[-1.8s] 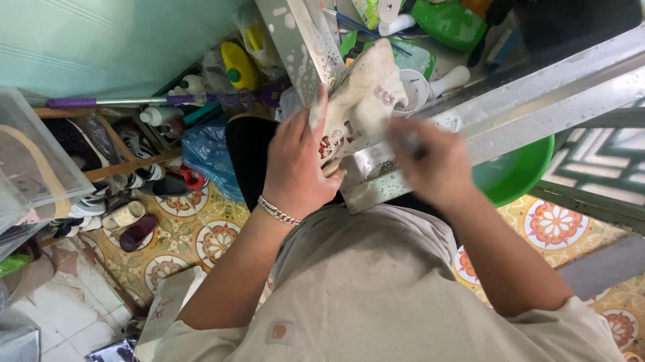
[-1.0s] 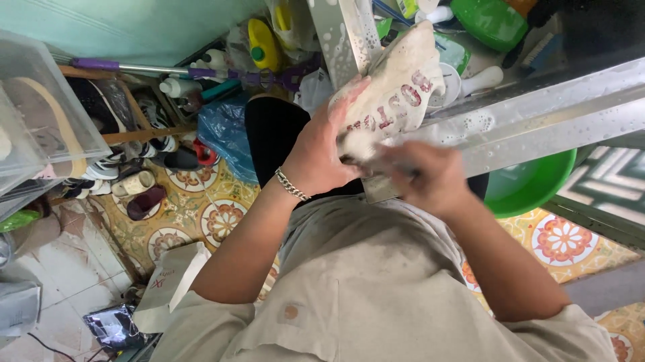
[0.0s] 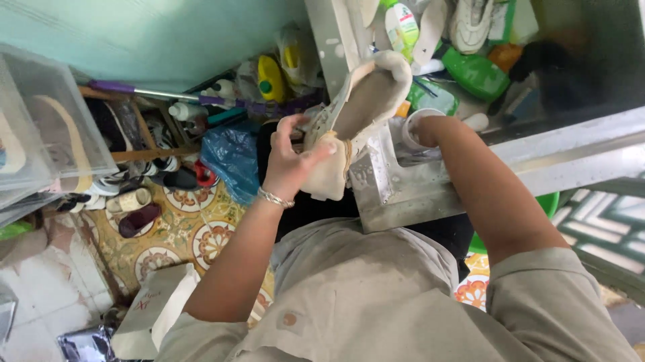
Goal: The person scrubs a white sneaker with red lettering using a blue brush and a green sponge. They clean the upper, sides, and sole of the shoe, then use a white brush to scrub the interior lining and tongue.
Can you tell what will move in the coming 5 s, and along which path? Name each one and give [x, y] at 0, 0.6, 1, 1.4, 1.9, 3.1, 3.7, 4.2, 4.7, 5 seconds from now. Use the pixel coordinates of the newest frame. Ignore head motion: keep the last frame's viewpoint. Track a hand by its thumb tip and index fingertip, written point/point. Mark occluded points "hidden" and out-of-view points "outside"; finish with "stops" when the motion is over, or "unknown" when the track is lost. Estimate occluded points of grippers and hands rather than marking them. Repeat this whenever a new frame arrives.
white sneaker with red lettering: [353, 116] [368, 118] [383, 106] [388, 111] [398, 115] [399, 143] [359, 147] [336, 111] [329, 95] [331, 96]
white scrub brush with grey handle: [477, 128] [458, 143] [410, 183] [435, 175] [431, 202] [474, 161] [424, 126] [384, 99] [365, 137] [359, 148]
left hand: [338, 150]/[312, 122] [366, 184]/[354, 155] [391, 185]/[380, 147] [396, 192]/[385, 148] [399, 197]/[390, 148] [360, 220]/[367, 170] [282, 154]/[307, 134] [323, 128]/[320, 113] [322, 85]/[319, 94] [327, 88]/[323, 100]
right hand: [421, 138]/[423, 135] [456, 160]/[461, 144] [408, 186]/[414, 173] [432, 183]/[435, 176] [426, 203]/[429, 196] [474, 174]/[479, 171] [408, 137]/[415, 113] [378, 141]/[378, 127] [375, 139]/[371, 128] [363, 143]/[362, 138]

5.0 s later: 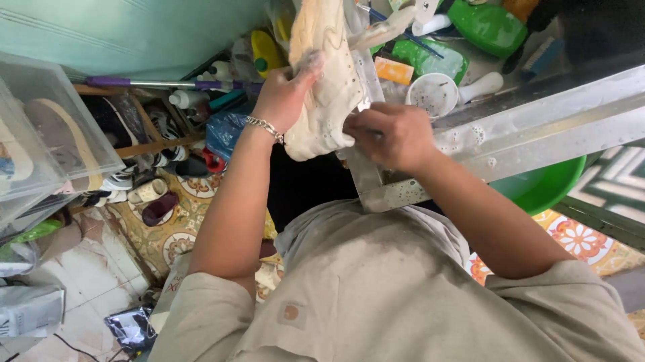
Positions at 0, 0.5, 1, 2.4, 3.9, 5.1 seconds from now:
white sneaker with red lettering: [322, 75] [317, 83] [316, 83] [355, 88] [339, 83] [347, 95]
white scrub brush with grey handle: [358, 129] [369, 97] [375, 79] hidden [375, 142] [388, 137]
left hand: [316, 68]/[315, 81] [310, 69]/[309, 74] [301, 76]/[306, 71] [346, 121]/[316, 51] [337, 124]/[304, 62] [339, 131]/[306, 59]
right hand: [361, 123]/[360, 118] [361, 104]/[367, 99] [372, 91]/[367, 84] [371, 135]/[364, 101] [368, 146]/[377, 144] [376, 136]/[379, 115]

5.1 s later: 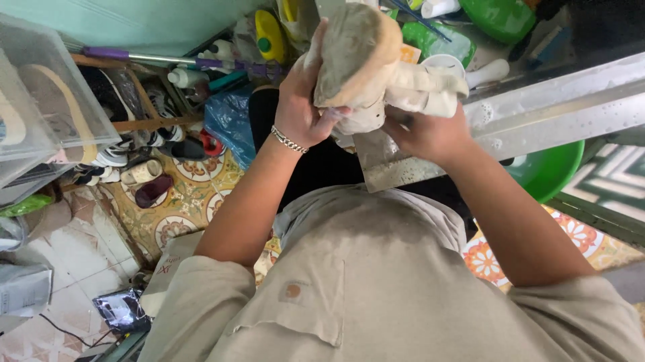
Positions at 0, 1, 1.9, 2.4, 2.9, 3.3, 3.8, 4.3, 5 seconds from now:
white sneaker with red lettering: [363, 68] [356, 62] [346, 56] [351, 48] [329, 64] [344, 83] [356, 102] [379, 123] [387, 116]
white scrub brush with grey handle: [398, 119] [401, 118] [397, 101] [397, 107] [469, 75] [447, 79] [422, 84] [410, 82] [494, 106]
left hand: [352, 107]/[323, 29] [349, 96]/[325, 26] [341, 62]/[332, 35] [352, 56]/[338, 27] [315, 75]/[313, 62] [322, 82]/[326, 67] [334, 109]/[336, 84] [386, 158]/[384, 132] [396, 143]/[405, 132]
right hand: [385, 118]/[390, 96] [388, 119]/[391, 106] [392, 75]/[381, 80] [393, 96]/[387, 101] [481, 78]/[475, 71] [441, 92]/[438, 88] [428, 88]/[424, 89] [413, 110]/[414, 83] [501, 121]/[500, 102]

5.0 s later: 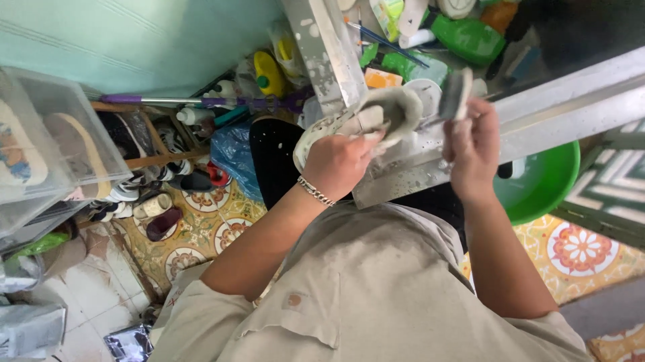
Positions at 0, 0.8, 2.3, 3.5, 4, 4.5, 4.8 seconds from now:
white sneaker with red lettering: [361, 126] [391, 131] [390, 130] [396, 134] stops
white scrub brush with grey handle: [456, 109] [431, 131] [441, 116] [428, 150] [430, 158] [435, 147] [427, 154]
left hand: [372, 149]/[378, 139] [395, 150]/[396, 139] [401, 151]/[397, 146] [398, 154]/[387, 162] [400, 154]/[386, 168] [398, 160]/[384, 172] [399, 163]/[381, 175]
right hand: [463, 121]/[461, 105] [426, 125]/[435, 130] [432, 115]/[439, 125] [433, 134]/[445, 142] [431, 142]/[444, 151] [433, 145]/[441, 150] [434, 137]/[442, 149]

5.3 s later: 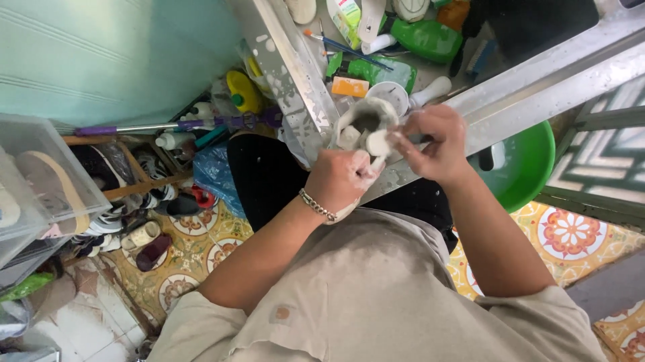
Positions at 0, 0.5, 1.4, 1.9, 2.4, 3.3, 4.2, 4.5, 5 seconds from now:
white sneaker with red lettering: [361, 141] [360, 140] [314, 76] [345, 28] [337, 2] [334, 16] stops
white scrub brush with grey handle: [397, 139] [395, 140] [397, 15] [388, 12] [398, 14] hidden [465, 107] [466, 106] [440, 122]
beige insole: [371, 18] [371, 18] [371, 18] [372, 5] [385, 21] [322, 105] [414, 131] stops
left hand: [373, 169]/[353, 178] [378, 165]/[357, 178] [310, 77]/[295, 96] [333, 22]/[313, 39] [351, 29]/[348, 27] [321, 121]/[310, 108] [393, 157]/[397, 129] stops
right hand: [401, 127]/[410, 131] [399, 123]/[408, 133] [379, 32]/[398, 34] [369, 36]/[387, 32] [381, 42]/[387, 36] [388, 117]/[390, 114] [467, 120]/[473, 111] [462, 122]/[464, 114] [449, 123]/[451, 118]

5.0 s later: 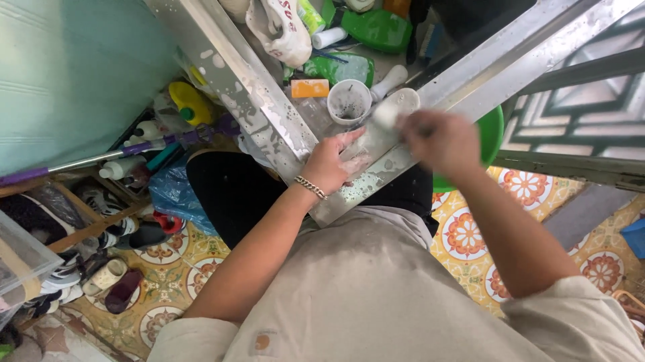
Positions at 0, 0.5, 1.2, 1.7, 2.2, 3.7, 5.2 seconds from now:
white scrub brush with grey handle: [403, 123] [390, 136] [422, 98] [417, 99] [392, 139] [399, 133] [411, 98]
left hand: [369, 163]/[363, 134] [366, 161]/[361, 131] [367, 159]/[357, 133] [367, 161]/[356, 137] [366, 157]/[352, 136] [351, 157]/[351, 133] [354, 158]/[354, 139]
right hand: [412, 122]/[413, 117] [404, 131]/[408, 123] [418, 111]/[420, 105] [420, 108]/[419, 100] [405, 138]/[405, 134] [407, 125]/[405, 128] [408, 108]/[415, 104]

